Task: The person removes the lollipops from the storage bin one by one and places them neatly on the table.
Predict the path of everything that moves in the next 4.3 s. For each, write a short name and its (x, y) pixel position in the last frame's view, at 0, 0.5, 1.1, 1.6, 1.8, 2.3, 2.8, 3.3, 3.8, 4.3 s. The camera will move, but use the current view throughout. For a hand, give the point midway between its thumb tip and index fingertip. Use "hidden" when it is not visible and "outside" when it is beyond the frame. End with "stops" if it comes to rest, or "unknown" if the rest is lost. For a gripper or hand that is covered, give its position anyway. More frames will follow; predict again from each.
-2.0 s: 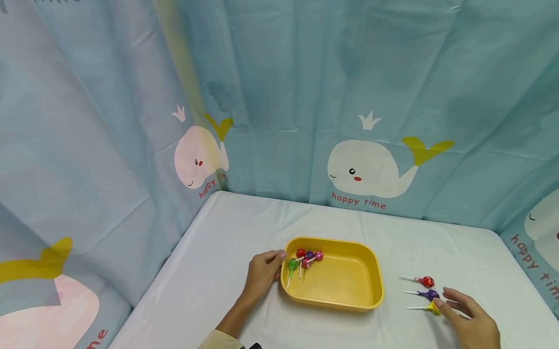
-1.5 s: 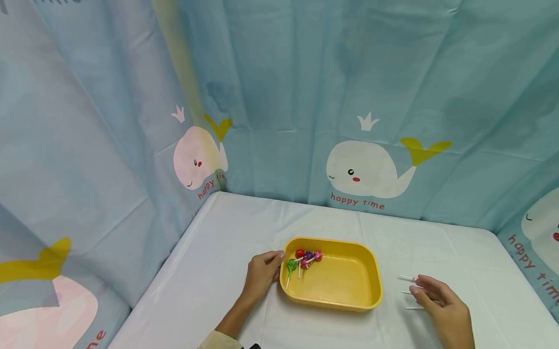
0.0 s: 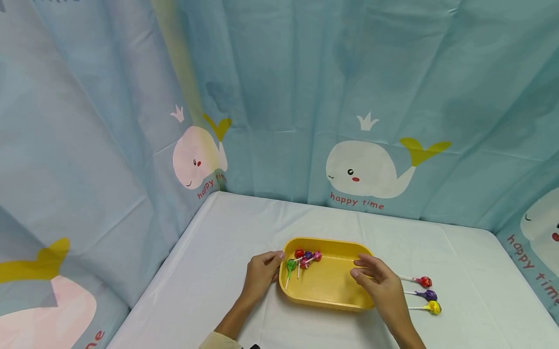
pink lollipop: (315, 257) (315, 257) (315, 257) (315, 257) (315, 257) (315, 257) (316, 259) (316, 264) (318, 268) (325, 266)
right hand: (350, 262) (338, 261) (327, 258) (318, 258) (316, 257) (313, 258) (312, 260) (311, 266) (312, 269) (320, 270)

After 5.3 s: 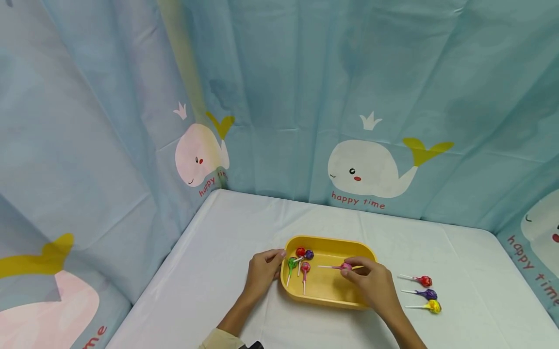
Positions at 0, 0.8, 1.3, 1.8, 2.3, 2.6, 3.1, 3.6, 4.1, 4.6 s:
pink lollipop: (344, 267) (372, 277) (391, 285) (414, 295) (430, 309) (435, 315) (439, 320) stops
right hand: (338, 269) (366, 276) (385, 282) (410, 293) (425, 308) (431, 318) (435, 323) (433, 321) (438, 312) (426, 291)

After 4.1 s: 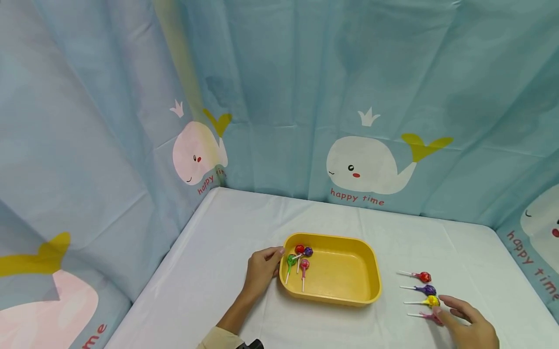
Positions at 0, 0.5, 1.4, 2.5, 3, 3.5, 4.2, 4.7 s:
right hand: (437, 308) (425, 287) (379, 267) (335, 257) (325, 251) (318, 248) (308, 249) (305, 249)

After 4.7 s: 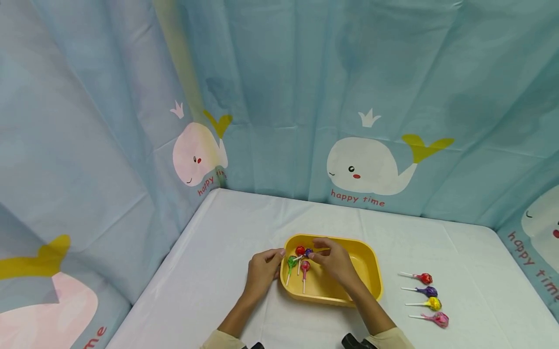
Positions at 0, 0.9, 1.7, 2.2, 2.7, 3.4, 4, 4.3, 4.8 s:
purple lollipop: (307, 253) (307, 255) (307, 257) (313, 256) (325, 258) (343, 260) (363, 261) (374, 262) (400, 264)
right hand: (306, 251) (301, 258) (300, 261) (307, 260) (319, 260) (338, 260) (358, 260) (371, 260) (397, 263)

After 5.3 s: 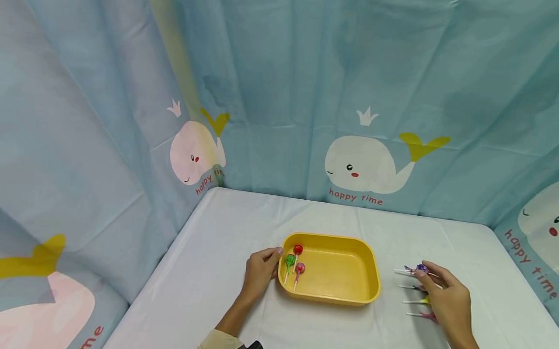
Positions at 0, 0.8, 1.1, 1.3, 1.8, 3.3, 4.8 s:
purple lollipop: (419, 269) (446, 280) (453, 282) stops
right hand: (420, 267) (447, 279) (454, 283) (460, 287) (463, 287) (456, 270) (388, 256)

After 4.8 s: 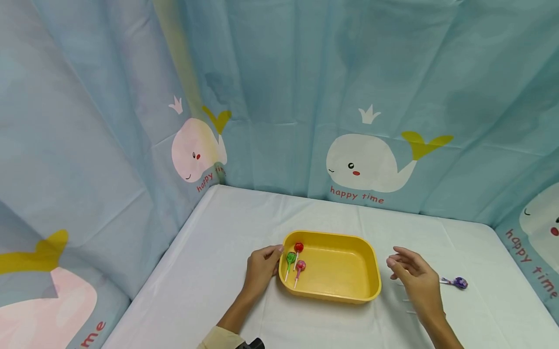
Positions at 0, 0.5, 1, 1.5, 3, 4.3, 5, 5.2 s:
pink lollipop: (300, 267) (300, 267) (300, 267) (300, 267) (300, 267) (301, 266) (310, 266) (316, 265)
right hand: (389, 255) (370, 253) (354, 254) (336, 256) (296, 257) (294, 268) (304, 267) (309, 267)

